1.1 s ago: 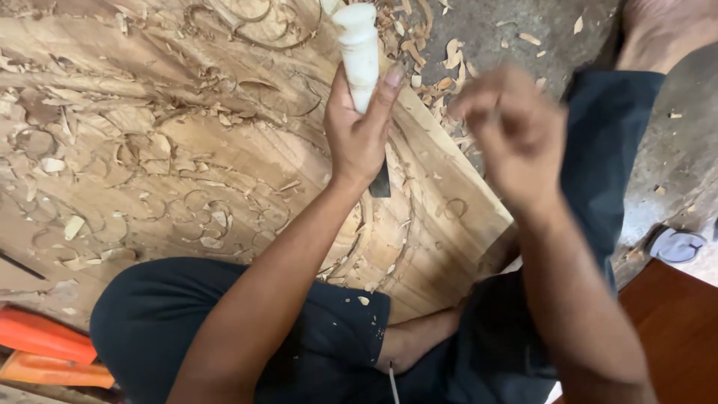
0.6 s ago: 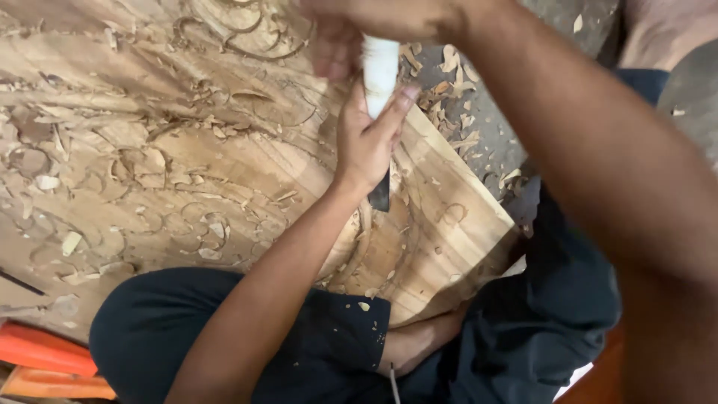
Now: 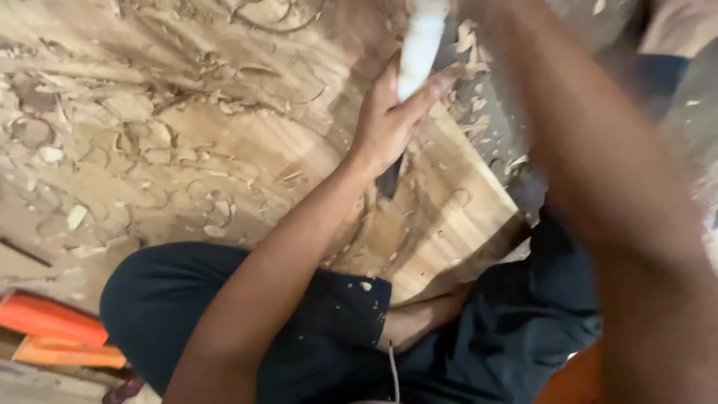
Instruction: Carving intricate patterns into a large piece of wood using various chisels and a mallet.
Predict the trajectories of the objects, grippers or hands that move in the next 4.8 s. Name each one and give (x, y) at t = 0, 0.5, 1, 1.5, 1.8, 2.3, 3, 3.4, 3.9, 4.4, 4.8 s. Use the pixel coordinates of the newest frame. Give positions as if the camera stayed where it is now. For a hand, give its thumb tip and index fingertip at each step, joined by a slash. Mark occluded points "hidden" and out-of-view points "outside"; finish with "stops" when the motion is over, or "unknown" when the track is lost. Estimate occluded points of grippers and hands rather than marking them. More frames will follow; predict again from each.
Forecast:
white-handled flat chisel: (409, 92) (383, 143) (339, 114) (352, 112) (360, 117) (370, 105) (335, 91) (385, 103) (373, 107) (370, 102) (374, 99)
left hand: (436, 98)/(431, 81) (405, 163)/(412, 163) (359, 77)/(352, 89) (372, 62)/(370, 77) (383, 70)/(374, 85) (396, 90)/(389, 94) (383, 49)/(366, 76) (397, 58)/(396, 50) (388, 66)/(378, 54) (387, 71)/(378, 57) (388, 62)/(384, 50)
right hand: outside/(327, 62) (498, 172)/(477, 155) (430, 194)/(411, 184) (393, 188)/(382, 179) (394, 185)/(381, 174) (322, 59)/(342, 59) (585, 117)/(551, 111) (398, 184)/(403, 166) (394, 177)/(403, 166) (395, 180)/(406, 176) (396, 174)/(405, 172)

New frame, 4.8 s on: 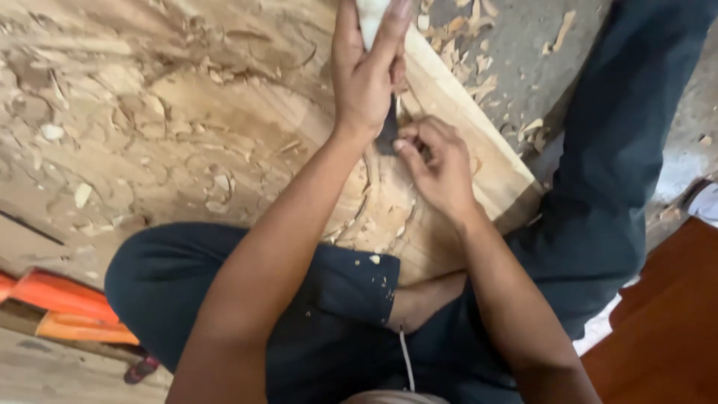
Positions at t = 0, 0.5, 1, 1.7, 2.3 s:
white-handled flat chisel: (378, 58) (379, 52) (414, 82) (538, 221) (408, 249)
left hand: (398, 13)/outside (405, 14)/(395, 6) (447, 57)/(439, 41) (428, 227)/(456, 201) (398, 197)/(388, 207)
right hand: (396, 147)/(407, 145) (391, 144)/(407, 144) (407, 202)/(415, 203) (523, 261)/(506, 233) (412, 290)/(415, 247)

